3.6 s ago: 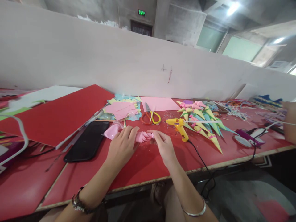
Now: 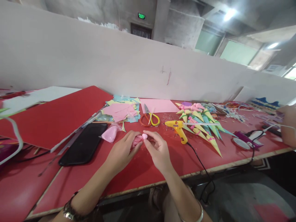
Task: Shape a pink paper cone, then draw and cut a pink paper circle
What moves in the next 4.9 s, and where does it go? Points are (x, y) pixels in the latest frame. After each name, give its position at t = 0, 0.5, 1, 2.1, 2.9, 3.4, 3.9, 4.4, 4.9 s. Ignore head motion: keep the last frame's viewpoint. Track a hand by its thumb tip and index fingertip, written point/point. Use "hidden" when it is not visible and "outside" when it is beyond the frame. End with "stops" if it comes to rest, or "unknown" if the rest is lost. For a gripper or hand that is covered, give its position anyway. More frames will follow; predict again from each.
pink paper cone with ball tip: (138, 140) (137, 142) (134, 151) (131, 148) (138, 142) (140, 144) (141, 144) (139, 143) (135, 142)
left hand: (141, 141)/(140, 138) (141, 142)/(143, 141) (141, 142)/(145, 147) (137, 135)/(139, 145) (141, 144)/(142, 141) (143, 146)/(141, 141) (143, 145)/(140, 142) (142, 144)/(141, 140) (140, 141)/(143, 139)
right hand: (145, 140)/(142, 132) (145, 141)/(143, 133) (145, 144)/(140, 137) (143, 147)/(136, 132) (145, 142)/(140, 136) (144, 141)/(142, 140) (145, 140)/(144, 140) (146, 139)/(143, 137) (145, 141)/(141, 133)

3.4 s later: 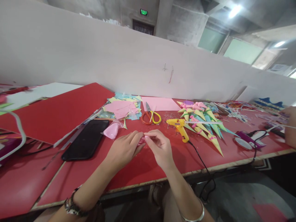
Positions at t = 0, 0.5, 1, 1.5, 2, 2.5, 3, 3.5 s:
pink paper cone with ball tip: (142, 141) (142, 141) (141, 140) (137, 138) (138, 139) (137, 140) (136, 147) (135, 149)
left hand: (144, 143)/(142, 137) (144, 142)/(142, 139) (143, 141)/(142, 137) (142, 138)/(144, 136) (143, 139)/(144, 138) (143, 138)/(144, 140) (142, 140)/(143, 148) (142, 141)/(142, 150)
right hand: (146, 138)/(144, 136) (147, 137)/(146, 137) (147, 136)/(145, 133) (147, 138)/(143, 130) (146, 136)/(143, 134) (145, 136)/(143, 134) (145, 141)/(141, 137) (144, 142)/(141, 140)

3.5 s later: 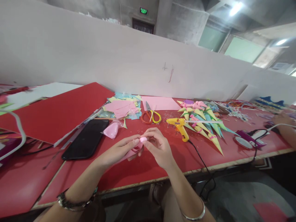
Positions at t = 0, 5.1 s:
pink paper cone with ball tip: (135, 148) (143, 128)
small plastic bag of pink clay: (111, 129) (116, 125)
left hand: (141, 140)/(142, 150) (119, 132)/(114, 117)
right hand: (143, 142)/(141, 139) (173, 133)/(167, 150)

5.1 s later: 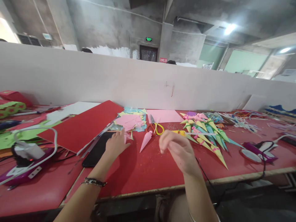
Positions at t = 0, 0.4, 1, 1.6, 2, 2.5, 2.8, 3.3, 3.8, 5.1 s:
pink paper cone with ball tip: (147, 139) (147, 140) (145, 138) (149, 139) (146, 125) (141, 122) (146, 123) (148, 136) (151, 141) (147, 141)
small plastic bag of pink clay: (126, 137) (130, 138) (129, 144) (129, 146) (129, 146) (128, 146) (127, 143) (128, 144) (131, 144) (136, 153)
left hand: (128, 142)/(125, 129) (131, 143)/(134, 134) (132, 146)/(130, 146) (132, 147)/(131, 148) (132, 148)/(132, 147) (132, 147)/(131, 147) (129, 145)/(128, 140) (130, 148)/(129, 138) (133, 147)/(136, 141) (140, 156)/(141, 148)
right hand: (168, 142)/(164, 155) (148, 149)/(145, 138) (145, 149)/(146, 149) (154, 147)/(152, 142) (149, 133)/(148, 135) (140, 132)/(141, 134) (143, 135)/(142, 137) (149, 149)/(149, 148) (154, 150)/(155, 150) (138, 155)/(136, 152)

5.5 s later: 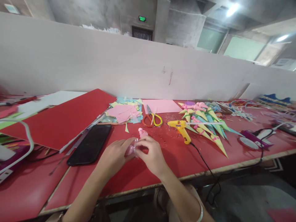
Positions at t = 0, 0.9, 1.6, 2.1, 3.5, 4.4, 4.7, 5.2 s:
pink paper cone with ball tip: (143, 134) (143, 134) (145, 137) (143, 130) (137, 145) stops
small plastic bag of pink clay: (131, 148) (127, 143) (125, 142) (117, 147) stops
left hand: (134, 151)/(135, 142) (130, 146)/(129, 137) (129, 147)/(129, 132) (137, 142)/(135, 137) (144, 151)/(141, 146) (143, 149)/(140, 151) (143, 149)/(141, 150) (142, 151)/(142, 146)
right hand: (135, 149)/(133, 149) (146, 136)/(143, 134) (146, 143)/(148, 142) (146, 137)/(145, 139) (144, 141)/(140, 141) stops

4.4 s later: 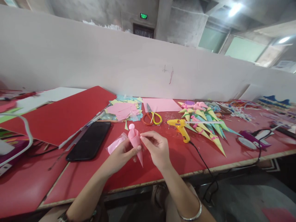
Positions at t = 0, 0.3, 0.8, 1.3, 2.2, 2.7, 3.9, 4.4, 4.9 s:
pink paper cone with ball tip: (136, 141) (136, 142) (135, 143) (135, 143) (134, 143) (147, 142) (149, 144) stops
small plastic bag of pink clay: (117, 144) (117, 144) (117, 144) (117, 144) (117, 144) (119, 141) (133, 141) (134, 144) (133, 144)
left hand: (142, 146)/(139, 149) (142, 147)/(140, 148) (141, 149)/(140, 144) (140, 149)/(141, 146) (138, 150)/(144, 148) (127, 138)/(125, 137) (133, 143)/(137, 133) (136, 145)/(139, 134) (136, 146)/(138, 135)
right hand: (142, 138)/(140, 137) (141, 139)/(137, 138) (142, 139)/(139, 138) (141, 139)/(139, 140) (134, 150)/(135, 132) (144, 139)/(148, 128) (140, 141)/(137, 140) (136, 144)/(132, 142) (135, 144)/(131, 144)

